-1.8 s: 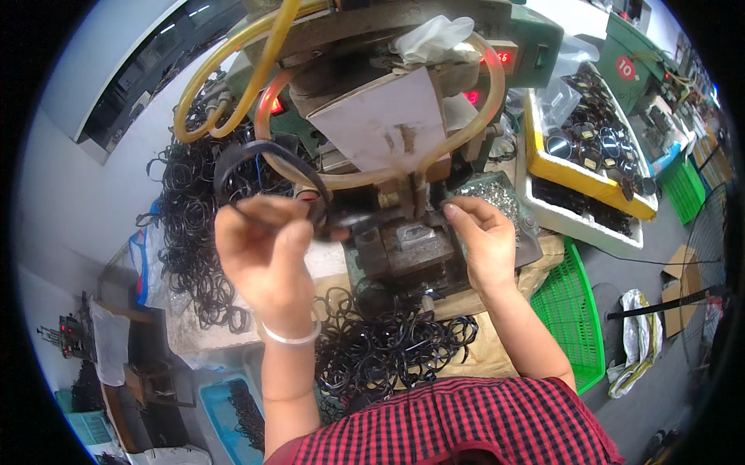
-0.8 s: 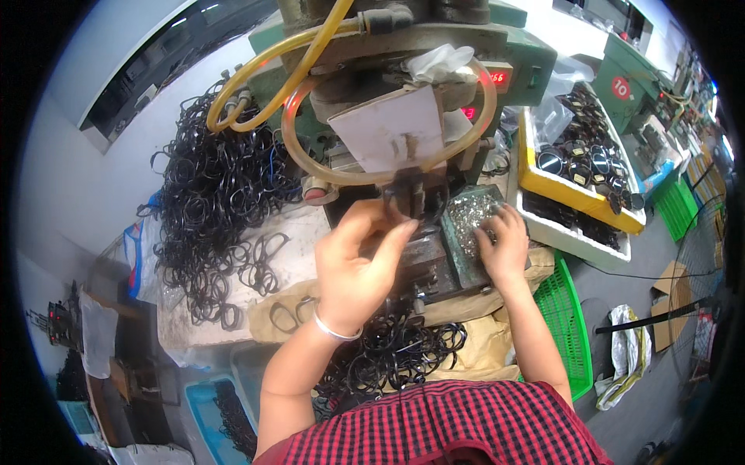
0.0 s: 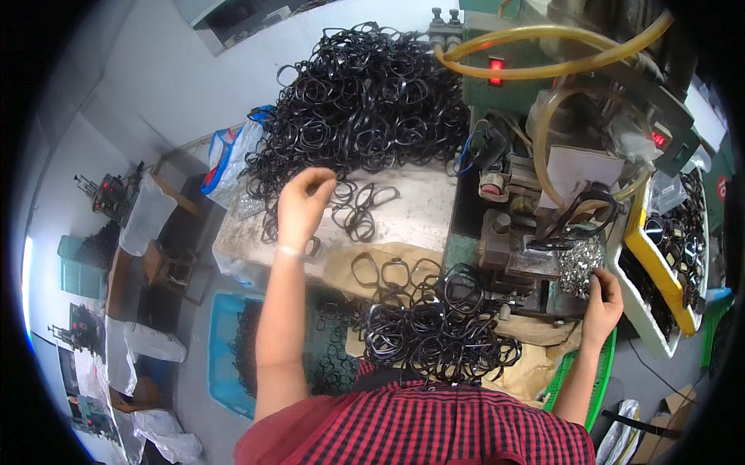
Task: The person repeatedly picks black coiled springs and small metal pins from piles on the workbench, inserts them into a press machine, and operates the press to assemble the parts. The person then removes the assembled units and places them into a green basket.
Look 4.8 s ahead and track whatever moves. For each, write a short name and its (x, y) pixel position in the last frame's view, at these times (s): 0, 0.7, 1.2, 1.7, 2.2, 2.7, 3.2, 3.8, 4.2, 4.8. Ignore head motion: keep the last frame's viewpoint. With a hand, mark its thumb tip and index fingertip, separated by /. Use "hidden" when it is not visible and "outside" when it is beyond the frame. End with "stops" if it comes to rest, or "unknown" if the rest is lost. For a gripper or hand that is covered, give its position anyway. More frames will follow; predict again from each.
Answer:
black plastic eyeglass frame: (579, 221) (579, 221) (560, 219) hidden hidden hidden hidden hidden hidden hidden
black plastic eyeglass frame: (367, 209) (379, 213) (387, 201) (427, 193) (507, 218) (566, 214) (567, 221) (567, 221) (555, 221) hidden
black plastic eyeglass frame: hidden hidden hidden hidden hidden (423, 214) (401, 214) (422, 247) (415, 242) hidden
left hand: (332, 184)/(331, 179) (371, 205)/(370, 201) (376, 195)/(372, 196) (426, 209)/(411, 164) (508, 240)/(505, 223) (559, 234)/(553, 221) (401, 222)/(392, 212) (367, 190)/(368, 191) (412, 241)/(419, 226) (357, 152)/(363, 143)
right hand: (596, 280)/(597, 271) (591, 286)/(593, 278) (552, 243)/(567, 219) (546, 236)/(565, 208) (561, 274)/(570, 245) (592, 265)/(595, 261) (594, 270)/(597, 261) (598, 288)/(600, 281) (563, 247)/(574, 225) (547, 262)/(567, 224)

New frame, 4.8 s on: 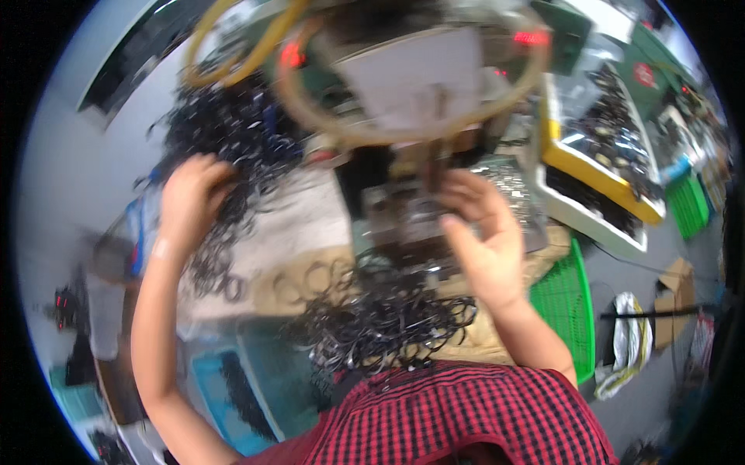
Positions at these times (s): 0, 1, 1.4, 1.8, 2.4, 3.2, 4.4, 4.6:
black plastic eyeglass frame: (236, 188) (444, 166) (449, 165) (449, 165) (449, 165) hidden hidden hidden
black plastic eyeglass frame: hidden hidden hidden (272, 237) (291, 205) (306, 200) (360, 207) (418, 193)
left hand: (223, 188)/(225, 177) (437, 197)/(420, 178) (323, 260)/(300, 231) (239, 183)/(241, 178) (286, 189)/(290, 197) (304, 225)/(287, 192) (359, 239)/(339, 216) (416, 216)/(409, 201)
right hand: (445, 222)/(454, 172) (513, 199)/(519, 203) (507, 206)/(513, 197) (504, 191)/(504, 185) (518, 221)/(514, 209) (427, 205)/(443, 166) (451, 217)/(449, 167) (499, 204)/(504, 195)

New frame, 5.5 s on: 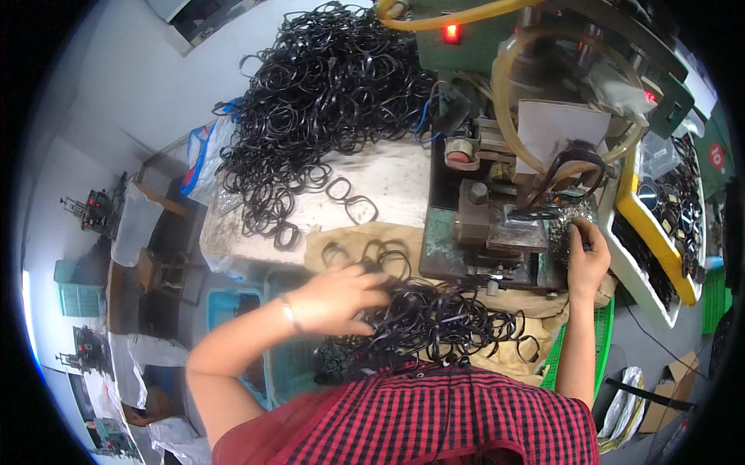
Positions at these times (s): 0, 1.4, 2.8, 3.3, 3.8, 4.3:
black plastic eyeglass frame: (563, 186) (463, 257) hidden hidden hidden hidden
black plastic eyeglass frame: (350, 200) (435, 119) (547, 182) (547, 182) (504, 192) hidden
black plastic eyeglass frame: hidden hidden (400, 166) (368, 182) (358, 184) (509, 191)
left hand: (366, 333)/(383, 304) (411, 134)/(402, 105) (393, 143)/(398, 157) (355, 166)/(373, 178) (357, 173)/(346, 158) (513, 219)/(511, 184)
right hand: (576, 229)/(579, 222) (525, 203)/(538, 173) (567, 221)/(570, 214) (585, 263)/(585, 255) (529, 208)/(541, 184) (565, 235)/(574, 227)

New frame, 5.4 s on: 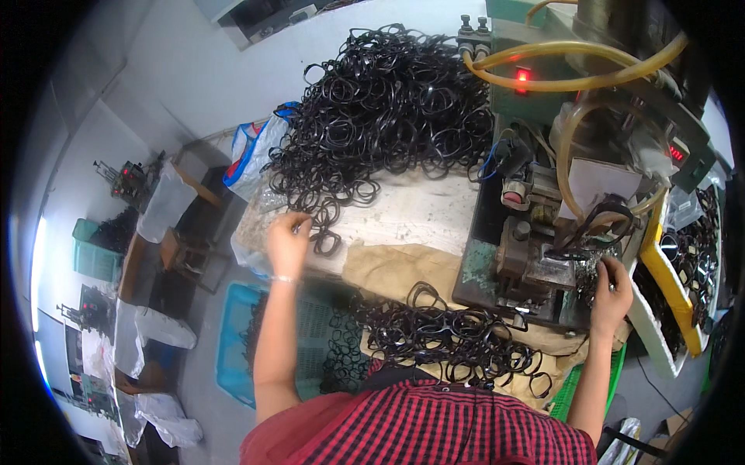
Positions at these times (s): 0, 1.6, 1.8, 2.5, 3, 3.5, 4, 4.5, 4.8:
black plastic eyeglass frame: (322, 230) (591, 228) (602, 224) (598, 231) (598, 231) (589, 230) hidden hidden hidden
black plastic eyeglass frame: hidden (365, 229) (365, 229) (341, 225) (347, 225) (366, 211) (533, 222) (571, 215) (600, 232)
left hand: (308, 222)/(305, 221) (570, 249)/(569, 234) (579, 248)/(575, 230) (325, 221)/(332, 217) (338, 232)/(347, 232) (348, 212)/(357, 204) (531, 252)/(528, 242) (569, 246)/(568, 234) (469, 263)/(461, 230)
right hand: (604, 266)/(607, 260) (591, 280)/(599, 271) (595, 282)/(601, 275) (605, 268)/(608, 258) (616, 310)/(619, 303) (571, 254)/(586, 230) (581, 272)/(590, 249) (594, 274)/(601, 272) (612, 281)/(617, 278)

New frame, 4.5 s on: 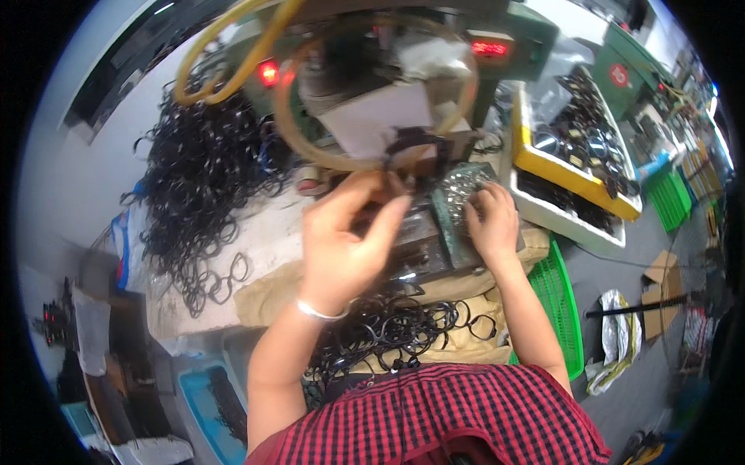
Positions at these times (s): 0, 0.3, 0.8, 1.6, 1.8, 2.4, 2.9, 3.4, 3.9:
black plastic eyeglass frame: (416, 166) (457, 166) (457, 166) (415, 178) (385, 237) hidden hidden hidden hidden
black plastic eyeglass frame: hidden (167, 297) (199, 281) (270, 220) (250, 211) (417, 169) (420, 176) (420, 176) (411, 177)
black plastic eyeglass frame: (231, 279) (231, 279) (231, 279) (231, 279) (231, 279) (231, 279) (231, 279) (276, 238) (294, 217)
left hand: (402, 204)/(396, 192) (310, 270)/(286, 244) (198, 292)/(192, 284) (261, 229)/(255, 222) (242, 220)/(237, 219) (406, 197)/(396, 190) (261, 239)/(256, 238) (271, 227)/(269, 229) (284, 220)/(278, 215)
right hand: (474, 206)/(481, 201) (498, 203)/(501, 198) (493, 195)/(493, 189) (425, 204)/(431, 175) (412, 206)/(422, 172) (475, 214)/(478, 205) (488, 214)/(490, 209) (509, 224)/(510, 218) (428, 204)/(430, 182)

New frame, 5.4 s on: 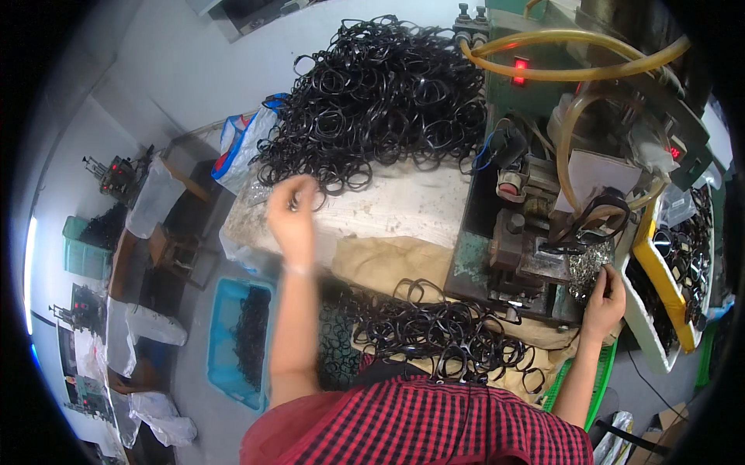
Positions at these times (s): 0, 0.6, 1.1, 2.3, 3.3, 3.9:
black plastic eyeglass frame: (591, 226) (591, 226) (563, 220) hidden hidden hidden
black plastic eyeglass frame: hidden (334, 218) (437, 202) (589, 221) (589, 221) (588, 237)
black plastic eyeglass frame: hidden hidden (361, 218) (361, 218) (355, 188) (446, 160)
left hand: (313, 190)/(309, 184) (338, 211)/(333, 210) (423, 197)/(416, 195) (484, 229)/(484, 211) (356, 177)/(348, 176) (413, 152)/(414, 135)
right hand: (602, 273)/(605, 267) (609, 308)/(612, 301) (562, 249)/(576, 226) (572, 251)/(580, 245) (574, 257)/(577, 248) (539, 237)/(558, 208)

